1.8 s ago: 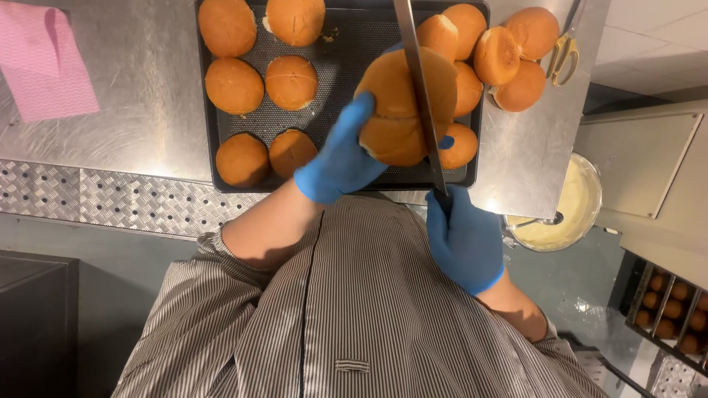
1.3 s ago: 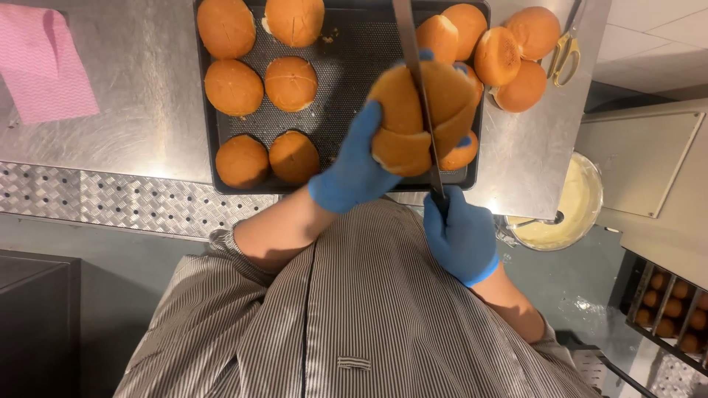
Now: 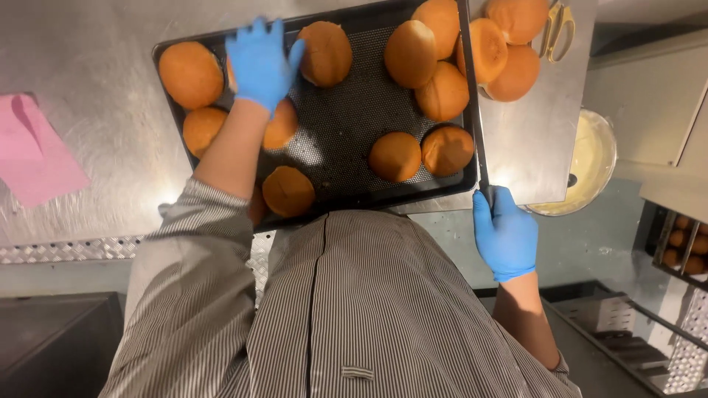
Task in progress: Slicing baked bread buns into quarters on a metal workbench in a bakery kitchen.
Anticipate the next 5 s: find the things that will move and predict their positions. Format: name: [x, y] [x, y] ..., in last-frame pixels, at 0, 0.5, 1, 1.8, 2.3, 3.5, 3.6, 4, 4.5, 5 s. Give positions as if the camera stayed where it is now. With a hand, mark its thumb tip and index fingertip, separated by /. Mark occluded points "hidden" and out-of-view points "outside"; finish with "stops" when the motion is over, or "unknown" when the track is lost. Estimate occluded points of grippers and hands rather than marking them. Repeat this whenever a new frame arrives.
long serrated bread knife: [473, 99] [559, 108] [550, 105] [390, 149] [382, 159] [402, 148] [398, 153] [385, 153] [367, 168] [413, 150]
round golden bun: [410, 53] [424, 38] [442, 164] [381, 193] [374, 179] [394, 179] [391, 179] [392, 188] [374, 173] [385, 161]
left hand: [302, 45]/[281, 21] [430, 71]/[405, 7] [419, 196]/[410, 122] [338, 190]/[385, 156] [336, 181]/[387, 155] [352, 163]/[393, 142] [347, 164]/[390, 136] [349, 173]/[389, 140] [301, 150]/[372, 137] [347, 165]/[382, 126]
right hand: [477, 194]/[485, 194] [506, 176]/[518, 177] [487, 163]/[486, 166] [420, 251]/[413, 238] [421, 248]/[425, 245] [430, 241]/[433, 240] [426, 240]/[432, 238] [419, 244]/[425, 241] [433, 249]/[450, 248] [433, 253]/[432, 246]

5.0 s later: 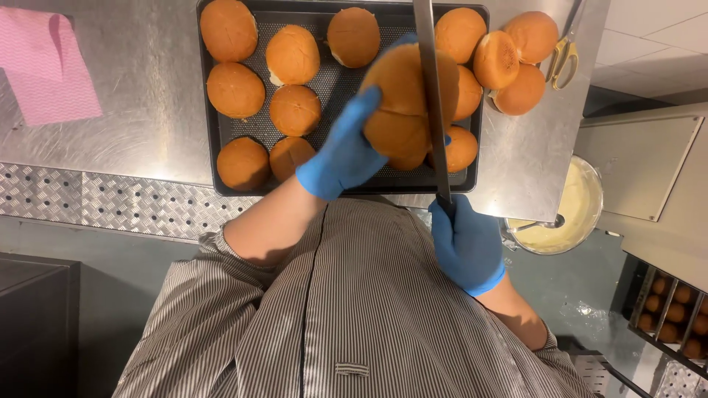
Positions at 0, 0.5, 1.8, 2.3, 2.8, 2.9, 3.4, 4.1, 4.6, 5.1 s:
long serrated bread knife: [434, 105] [442, 99] [551, 107] [555, 57] [430, 58] [365, 78] [372, 92] [392, 102] [405, 97] [405, 109]
round golden bun: [409, 102] [433, 113] [401, 36] stops
round golden bun: [460, 34] [460, 34] [478, 10] [491, 113] [331, 79] [332, 77] [353, 85] [388, 106] [380, 95] [388, 97]
left hand: [374, 95]/[411, 70] [390, 100]/[425, 86] [455, 38]/outside [448, 152]/[505, 78] [255, 57]/[348, 36] [260, 63]/[348, 41] [307, 69]/[365, 39] [333, 89]/[387, 56] [338, 72]/[387, 65] [346, 82]/[399, 70]
right hand: [438, 209]/[437, 204] [434, 199]/[441, 198] [512, 186]/[503, 193] [526, 130]/[496, 130] [427, 162]/[420, 158] [405, 186]/[409, 175] [419, 195]/[426, 192] [423, 208]/[422, 215] [429, 208]/[435, 210] [429, 217]/[436, 217]

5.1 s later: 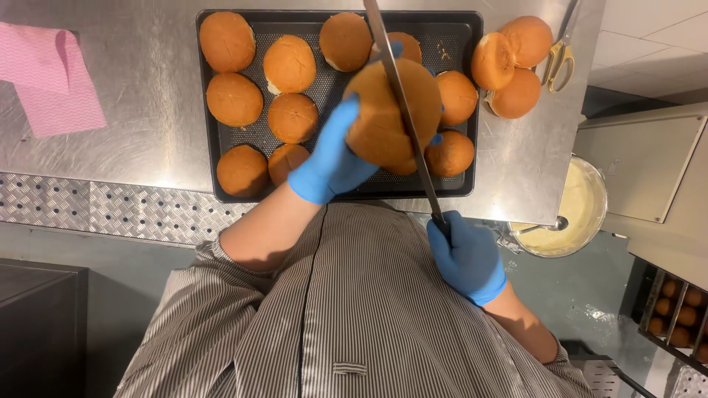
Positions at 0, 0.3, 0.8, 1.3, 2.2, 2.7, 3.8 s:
long serrated bread knife: [408, 122] [398, 126] [381, 131] [413, 113] [411, 114] [482, 92] [598, 88]
round golden bun: [393, 113] [389, 111] [391, 148] [392, 102] [410, 116] [354, 98] [343, 90]
round golden bun: [493, 61] [493, 61] [493, 61] [493, 61] [493, 61] [493, 61] [518, 27]
left hand: [353, 98]/[403, 86] [346, 92]/[397, 74] [328, 106]/[401, 107] [346, 92]/[393, 78] [370, 101]/[405, 83] [343, 87]/[338, 70] [521, 38]/[520, 10]
right hand: [432, 225]/[439, 225] [426, 223]/[434, 223] [418, 221]/[430, 215] [433, 220]/[434, 210] [422, 207]/[430, 208] [471, 180]/[470, 184] [529, 153]/[530, 157]

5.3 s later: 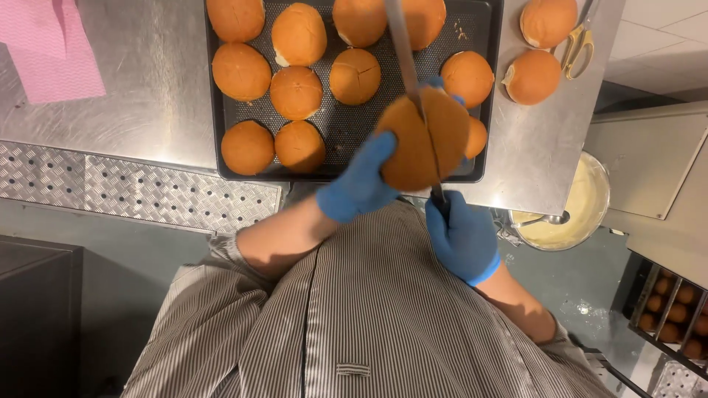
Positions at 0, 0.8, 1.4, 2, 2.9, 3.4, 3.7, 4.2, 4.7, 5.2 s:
long serrated bread knife: [420, 108] [420, 111] [418, 113] [423, 108] [445, 102] [427, 111] [417, 110] [423, 104] [491, 108] [468, 75]
round golden bun: [423, 138] [411, 116] hidden [485, 127] hidden [494, 91] hidden [481, 100] [360, 103] [393, 143]
left hand: [380, 129]/[416, 107] [343, 86]/[404, 79] [366, 88]/[420, 66] [382, 123]/[427, 112] [367, 65]/[425, 48] [377, 84]/[417, 70] [371, 74]/[422, 56] [388, 105]/[426, 91] [329, 85]/[351, 85] [403, 156]/[413, 96]
right hand: [429, 208]/[436, 204] [453, 213]/[460, 208] [448, 217]/[457, 220] [440, 208]/[448, 208] [454, 212]/[455, 199] [442, 216]/[447, 213] [442, 217]/[448, 215] [435, 207]/[438, 203] [476, 207]/[473, 203] [438, 149]/[439, 143]

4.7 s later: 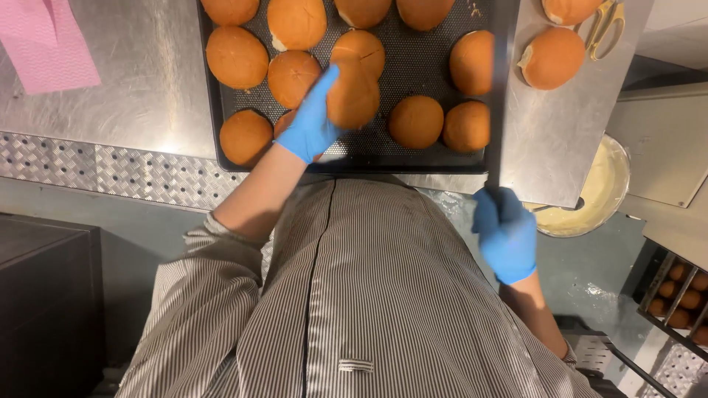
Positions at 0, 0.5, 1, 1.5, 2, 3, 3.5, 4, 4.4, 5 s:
long serrated bread knife: [499, 94] [476, 57] [501, 69] [429, 86] [427, 91] [443, 96] [438, 93] [414, 100] [453, 95] [437, 99]
round golden bun: [352, 95] [366, 145] stops
round golden bun: [416, 122] [439, 112] hidden [423, 119] [429, 133] [428, 113] [442, 136] [424, 120] [418, 84] [428, 92]
left hand: [327, 71]/[351, 69] [406, 144]/[417, 81] [381, 94]/[416, 39] [378, 102]/[418, 90] [387, 104]/[432, 81] [375, 90]/[425, 77] [393, 122]/[436, 111] [334, 86]/[423, 91] [363, 67]/[411, 28] [374, 80]/[420, 60]
right hand: [480, 200]/[477, 196] [442, 137]/[444, 131] [452, 150]/[447, 134] [435, 188]/[446, 181] [436, 195]/[445, 191] [456, 209]/[462, 203] [450, 197]/[459, 198] [450, 200]/[460, 197] [465, 211]/[468, 197] [449, 209]/[458, 206]

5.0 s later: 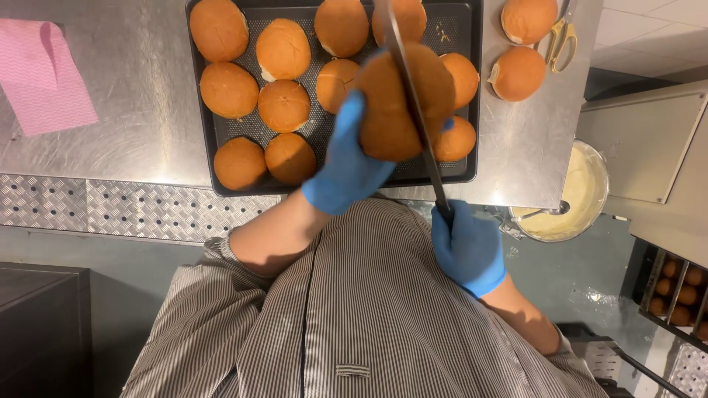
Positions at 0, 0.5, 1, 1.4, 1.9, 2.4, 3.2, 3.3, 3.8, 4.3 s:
long serrated bread knife: [416, 111] [427, 91] [502, 100] [543, 59] [556, 28] [387, 94] [385, 120] [383, 121] [367, 131] [426, 118]
round golden bun: [404, 102] [431, 115] [391, 74] [398, 102] hidden hidden hidden hidden hidden hidden
round golden bun: [458, 78] [458, 78] [458, 78] [485, 59] [515, 6] [385, 61] [374, 133] [381, 141] [381, 155] [381, 131]
left hand: [356, 95]/[397, 75] [386, 110]/[426, 96] [376, 53]/[390, 57] [457, 83]/[440, 53] [441, 59]/[448, 22] [327, 72]/[382, 41] [330, 109]/[394, 82] [341, 124]/[398, 103] [328, 98]/[394, 87] [334, 99]/[386, 85]
right hand: [436, 212]/[444, 209] [430, 192]/[438, 188] [488, 195]/[486, 192] [505, 114]/[509, 107] [489, 85]/[487, 64] [423, 192]/[430, 185] [427, 218]/[437, 215] [424, 216]/[437, 216] [433, 221]/[444, 214] [454, 219]/[463, 215]

